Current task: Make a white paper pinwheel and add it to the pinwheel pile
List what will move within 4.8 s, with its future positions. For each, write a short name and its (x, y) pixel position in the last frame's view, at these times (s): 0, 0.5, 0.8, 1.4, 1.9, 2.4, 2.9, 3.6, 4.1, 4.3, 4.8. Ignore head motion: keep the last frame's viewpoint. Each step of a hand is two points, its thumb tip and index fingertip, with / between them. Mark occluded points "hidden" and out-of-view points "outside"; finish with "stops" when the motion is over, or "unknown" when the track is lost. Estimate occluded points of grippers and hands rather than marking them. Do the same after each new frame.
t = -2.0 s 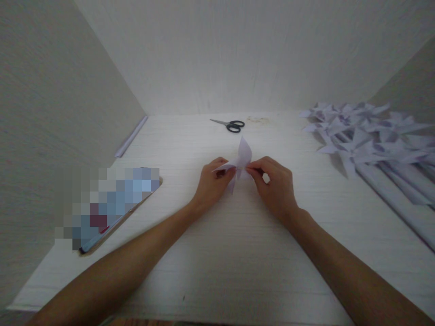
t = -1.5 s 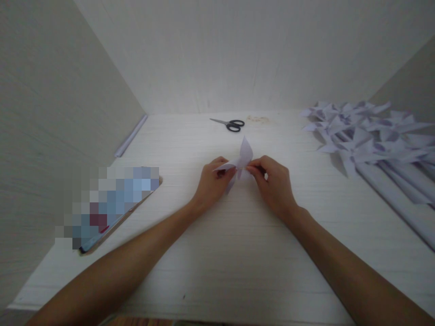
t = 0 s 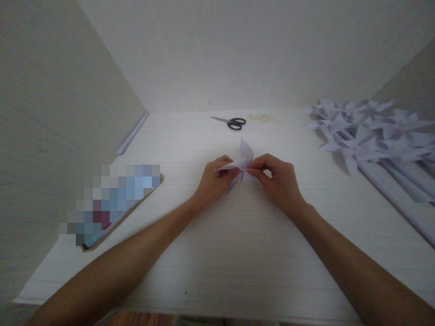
left hand: (240, 169)/(237, 175) (240, 167)/(236, 173) (237, 165)/(235, 169) (238, 165)/(236, 171) (239, 166)/(237, 173) (236, 166)/(239, 173) (239, 165)/(240, 171) (242, 167)/(244, 170) (234, 169)/(245, 173) (234, 169)/(240, 175) (240, 174)/(243, 182)
right hand: (250, 170)/(251, 170) (248, 169)/(249, 169) (249, 167)/(247, 166) (251, 166)/(249, 166) (254, 163)/(252, 165) (256, 163)/(253, 165) (254, 163)/(252, 166) (253, 165)/(249, 167) (252, 166)/(248, 167) (252, 166)/(246, 169) (255, 171)/(248, 175)

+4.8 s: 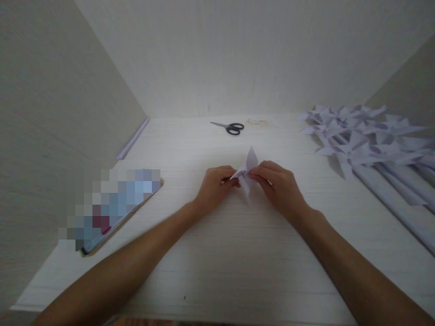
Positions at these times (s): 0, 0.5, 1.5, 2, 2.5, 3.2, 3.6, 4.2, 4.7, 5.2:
right hand: (253, 175)/(246, 179) (253, 178)/(246, 180) (252, 174)/(248, 181) (250, 176)/(248, 184) (253, 172)/(249, 179) (253, 175)/(249, 181) (253, 168)/(254, 168) (249, 173)/(251, 175) (255, 168)/(256, 167) (254, 170)/(255, 173)

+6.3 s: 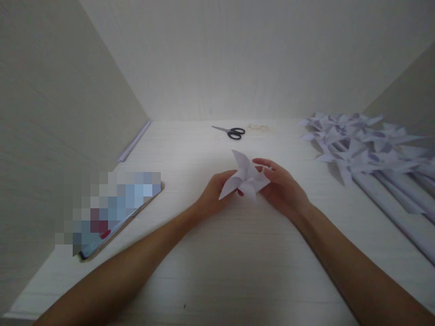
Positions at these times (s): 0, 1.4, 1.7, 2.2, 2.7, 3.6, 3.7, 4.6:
white paper pinwheel head: (245, 180) (252, 184) (255, 184) (256, 184) (256, 183) (269, 171) (268, 169) (261, 172)
left hand: (242, 186)/(243, 194) (248, 192)/(244, 191) (250, 188)/(242, 191) (248, 186)/(243, 190) (237, 168)/(235, 182) unknown
right hand: (263, 168)/(257, 161) (255, 189)/(252, 172) (254, 189)/(253, 171) (253, 188)/(253, 168) (250, 190)/(255, 163) (264, 174)/(264, 158) (263, 174)/(263, 159) (259, 171)/(258, 160)

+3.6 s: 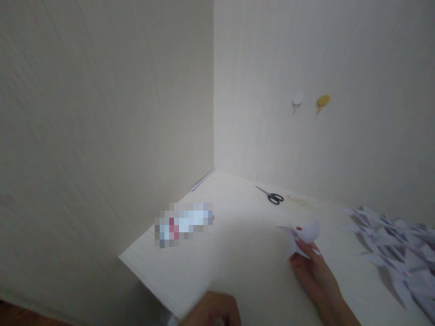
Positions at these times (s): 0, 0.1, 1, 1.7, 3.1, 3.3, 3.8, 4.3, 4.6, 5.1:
white paper pinwheel head: (300, 238) (300, 236) (294, 237) (305, 235) (299, 238) (297, 240) (293, 238) (288, 236) (288, 236) (281, 237)
rolled white paper stick: (203, 180) (203, 180) hidden (259, 263) (260, 280) (256, 278) (252, 278) (248, 283) stops
right hand: (296, 238)/(297, 226) (295, 238)/(297, 226) (292, 235)/(292, 226) (305, 236)/(307, 231) (298, 239)/(300, 236) (296, 240)/(296, 235) (292, 239)/(295, 236) (287, 236)/(289, 232) (287, 235)/(289, 233) (279, 240)/(285, 236)

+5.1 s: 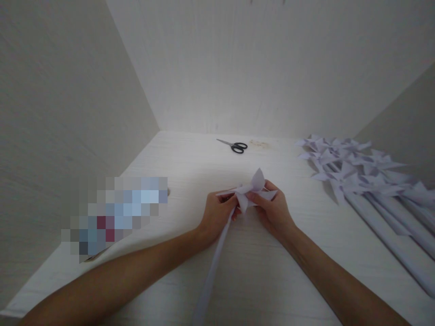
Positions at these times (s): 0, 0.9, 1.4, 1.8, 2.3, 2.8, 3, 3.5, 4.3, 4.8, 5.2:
white paper pinwheel head: (249, 190) (250, 190) (249, 187) (248, 187) (246, 187) (246, 187) (247, 188) (245, 184) (221, 164) (229, 163) (231, 163)
rolled white paper stick: (217, 255) (217, 256) (216, 251) (216, 250) (215, 252) (214, 252) (214, 252) (217, 244) (223, 225) (228, 221) (228, 222)
left hand: (242, 193)/(244, 207) (243, 196)/(248, 203) (245, 195)/(249, 202) (244, 195)/(250, 198) (243, 196)/(247, 204) (242, 196)/(247, 205) (243, 196)/(249, 202) (243, 192)/(248, 196) (224, 176)/(224, 185) (230, 183)/(232, 185) (232, 183)/(232, 177)
right hand: (248, 195)/(253, 187) (250, 192)/(251, 184) (251, 192)/(252, 184) (251, 190)/(251, 183) (247, 190)/(246, 185) (247, 191)/(247, 186) (247, 191)/(247, 185) (254, 186)/(249, 177) (220, 221)/(233, 229) (227, 218)/(233, 224) (227, 216)/(235, 223)

